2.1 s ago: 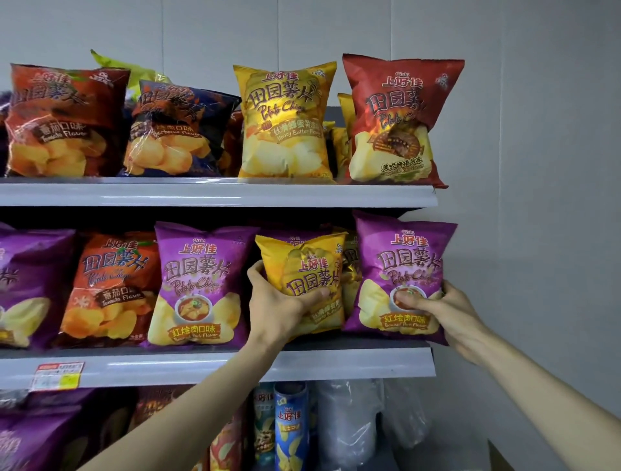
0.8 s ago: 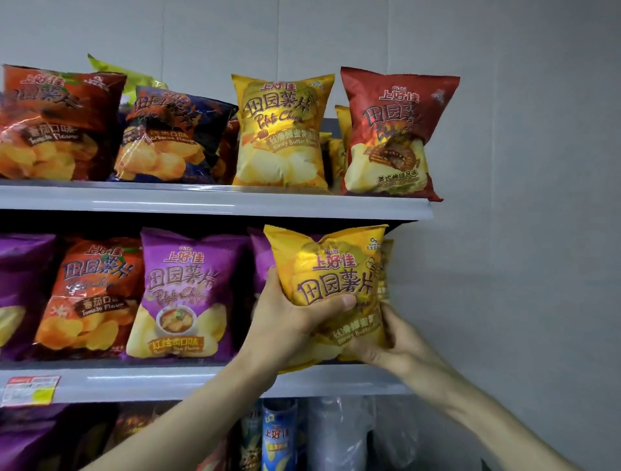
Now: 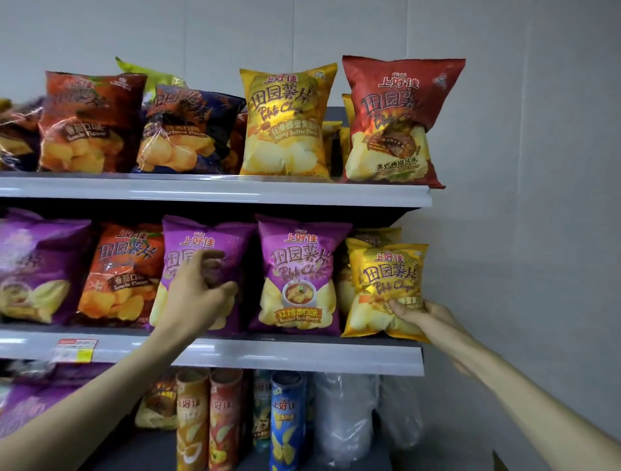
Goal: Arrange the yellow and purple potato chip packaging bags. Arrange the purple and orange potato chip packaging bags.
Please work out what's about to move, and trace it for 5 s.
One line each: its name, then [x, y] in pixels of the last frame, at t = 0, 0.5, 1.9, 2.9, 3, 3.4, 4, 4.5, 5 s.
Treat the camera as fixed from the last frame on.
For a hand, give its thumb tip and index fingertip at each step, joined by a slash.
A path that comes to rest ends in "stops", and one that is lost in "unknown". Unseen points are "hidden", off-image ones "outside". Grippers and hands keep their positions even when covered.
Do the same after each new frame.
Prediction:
yellow potato chip bag: [386, 289] [387, 291] [369, 291] stops
purple potato chip bag: [34, 270] [34, 270] [34, 270] [48, 266] [50, 265] [37, 260] outside outside outside
orange tomato potato chip bag: [123, 274] [123, 274] [128, 269] [125, 272] [125, 271] [120, 273] [98, 261] [57, 266] [51, 270]
left hand: [238, 287]/[226, 257] [232, 302]/[217, 266] [117, 283]/[98, 259] [55, 260]/[6, 221] [54, 259]/[2, 220] [32, 265]/outside outside outside outside
right hand: [387, 301]/[391, 306] [410, 319]/[427, 307] [131, 303]/[156, 259] [96, 275]/[169, 248] [98, 278]/[171, 248] [79, 277]/[168, 251] [63, 266]/[152, 237] [27, 275]/[99, 244] outside/[99, 251]

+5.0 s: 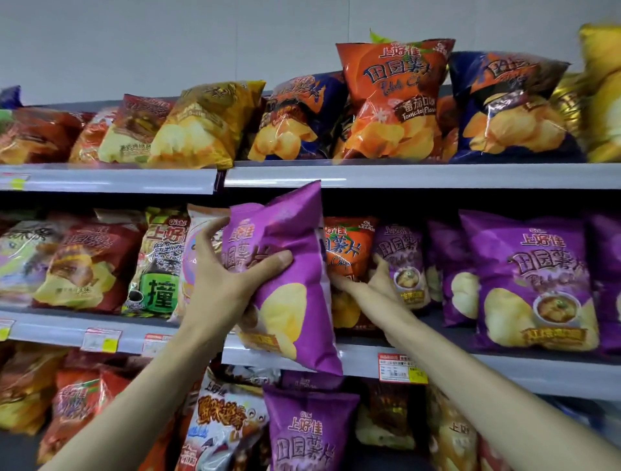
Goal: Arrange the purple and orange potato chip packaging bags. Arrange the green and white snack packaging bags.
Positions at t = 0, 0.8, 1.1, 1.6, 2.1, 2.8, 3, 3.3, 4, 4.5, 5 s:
purple potato chip bag: [279, 280] [423, 262] [412, 271] [405, 271] [409, 271] stops
orange tomato potato chip bag: [344, 272] [318, 269] stops
white pony corn stick bag: [197, 257] [197, 257] [197, 257] [197, 257] [197, 257] [197, 257] [197, 257] [197, 257] [183, 261] [196, 259] [199, 260]
green prawn cracker bag: [158, 264] [158, 264] [158, 264] [158, 264] [158, 264] [158, 264] [158, 264] [158, 264] [159, 262] [143, 248] [124, 253]
left hand: [295, 258]/[237, 216] [441, 260]/[395, 213] [416, 276]/[394, 230] [411, 287]/[388, 236] [397, 309]/[386, 247] [307, 314]/[297, 306] [246, 309]/[239, 299] [155, 276]/[152, 273] [167, 251]/[159, 255] [158, 243]/[153, 220] [122, 256]/[116, 237]
right hand: [322, 272]/[369, 250] [439, 284]/[479, 235] [426, 292]/[457, 255] [426, 296]/[446, 258] [436, 313]/[455, 273] [330, 319]/[336, 291] [275, 317]/[287, 287] [215, 288]/[251, 232] [187, 292]/[254, 244] [223, 296]/[262, 255] [235, 294]/[259, 260]

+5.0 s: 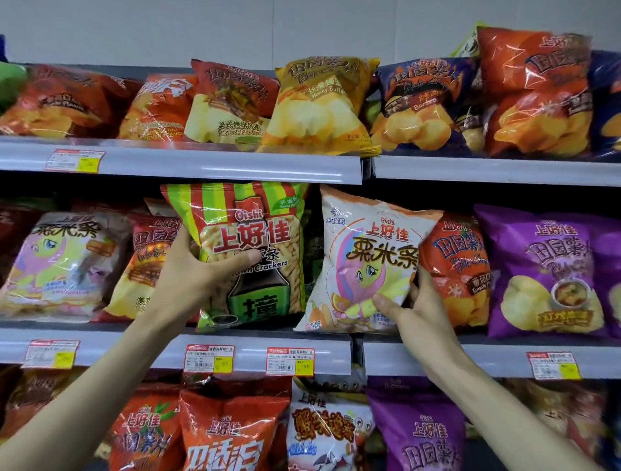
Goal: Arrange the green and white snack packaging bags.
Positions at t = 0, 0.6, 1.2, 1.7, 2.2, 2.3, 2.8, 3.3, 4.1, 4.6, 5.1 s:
white pony corn stick bag: [369, 262] [324, 261] [260, 263] [251, 263] [242, 264] stops
green prawn cracker bag: [247, 254] [220, 240] [110, 266] [263, 270] [371, 258] [372, 258] [356, 257] [352, 265] [351, 263] [351, 266] [356, 267]
left hand: [257, 258]/[226, 235] [233, 261]/[190, 210] [100, 249]/[80, 230] [257, 244]/[238, 233] [351, 246]/[326, 232] [350, 259]/[323, 231] [343, 270]/[325, 229] [337, 283]/[324, 238] [340, 304]/[318, 246] [330, 317]/[308, 269] [291, 315]/[298, 294]
right hand: [375, 298]/[395, 259] [334, 274]/[354, 246] [260, 273]/[291, 249] [334, 259]/[336, 248] [376, 281]/[428, 236] [377, 279]/[426, 239] [383, 265]/[385, 251] [383, 271]/[380, 264] [375, 309]/[384, 272] [385, 312]/[392, 274] [374, 318]/[392, 300]

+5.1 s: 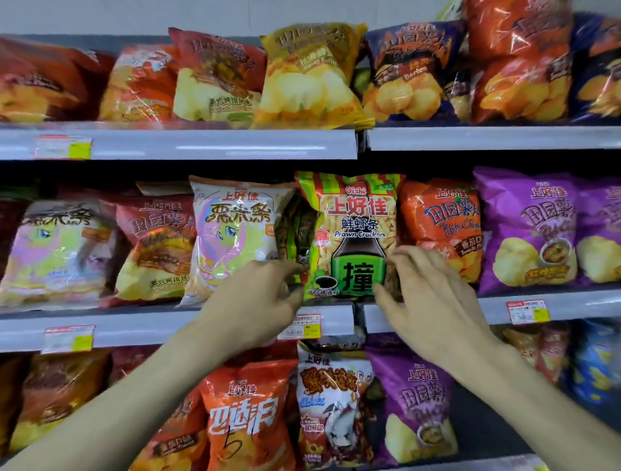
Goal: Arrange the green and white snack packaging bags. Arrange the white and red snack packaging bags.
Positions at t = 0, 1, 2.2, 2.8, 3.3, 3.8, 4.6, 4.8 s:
white pony corn stick bag: [56, 253] [56, 253] [59, 242] outside outside outside outside [75, 245]
red steak potato chip bag: [155, 248] [155, 248] [160, 245] [130, 246] [55, 240] [67, 245] [58, 249] [56, 250]
left hand: [301, 285]/[304, 266] [56, 290]/[66, 271] [55, 246]/[35, 217] outside outside outside outside [64, 250]/[58, 223]
right hand: [377, 282]/[391, 265] [112, 292]/[132, 268] [139, 254]/[200, 205] [113, 255]/[171, 202] [16, 248]/[97, 204] [29, 253]/[101, 209] [75, 253]/[140, 233] [137, 228]/[144, 227]

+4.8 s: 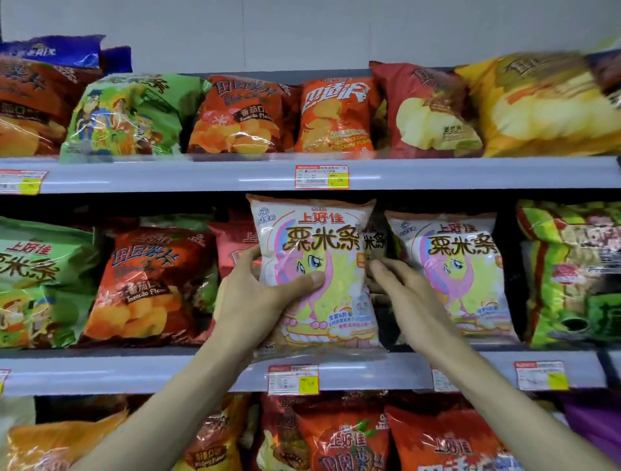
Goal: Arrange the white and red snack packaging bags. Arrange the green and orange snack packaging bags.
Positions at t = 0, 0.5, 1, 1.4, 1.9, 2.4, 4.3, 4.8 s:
white pony corn stick bag: [315, 277] [352, 273] [352, 272] [348, 274] [342, 276] stops
light green corn stick bag: [39, 284] [39, 284] [39, 284] [39, 284] [39, 284] [39, 284] [37, 281] outside
left hand: [324, 283]/[286, 252] [358, 265]/[334, 241] [348, 297]/[322, 240] [343, 309]/[328, 288] [312, 322]/[308, 293] [244, 359]/[250, 327] [15, 301]/[30, 277] outside
right hand: [374, 260]/[366, 258] [359, 305]/[392, 243] [345, 312]/[394, 232] [357, 325]/[379, 260] [356, 324]/[379, 290] [257, 368]/[291, 334] [98, 318]/[129, 307] [88, 300]/[132, 288]

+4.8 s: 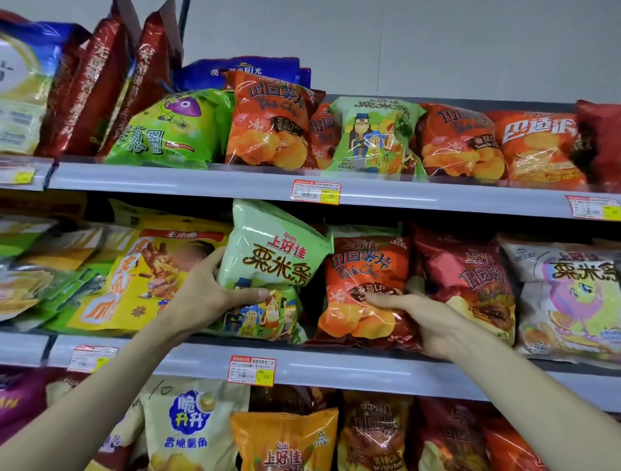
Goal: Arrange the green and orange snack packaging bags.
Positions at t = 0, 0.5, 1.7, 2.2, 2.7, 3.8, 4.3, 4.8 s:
light green corn stick bag: [269, 274] [194, 282] [338, 290] [362, 282] [368, 284] [371, 288] [386, 284] [386, 288]
orange tomato potato chip bag: [366, 288] [330, 284] [254, 279] stops
left hand: [267, 298]/[256, 257] [178, 277]/[175, 285] [334, 305]/[301, 273] [351, 285]/[331, 266] [371, 321]/[338, 270] [344, 333]/[329, 335] [359, 318]/[344, 276] [361, 334]/[342, 293]
right hand: [364, 303]/[367, 294] [329, 301]/[337, 283] [325, 328]/[352, 289] [371, 292]/[394, 273] [392, 256]/[405, 258] [387, 373]/[406, 311] [391, 337]/[400, 291] [398, 342]/[407, 291]

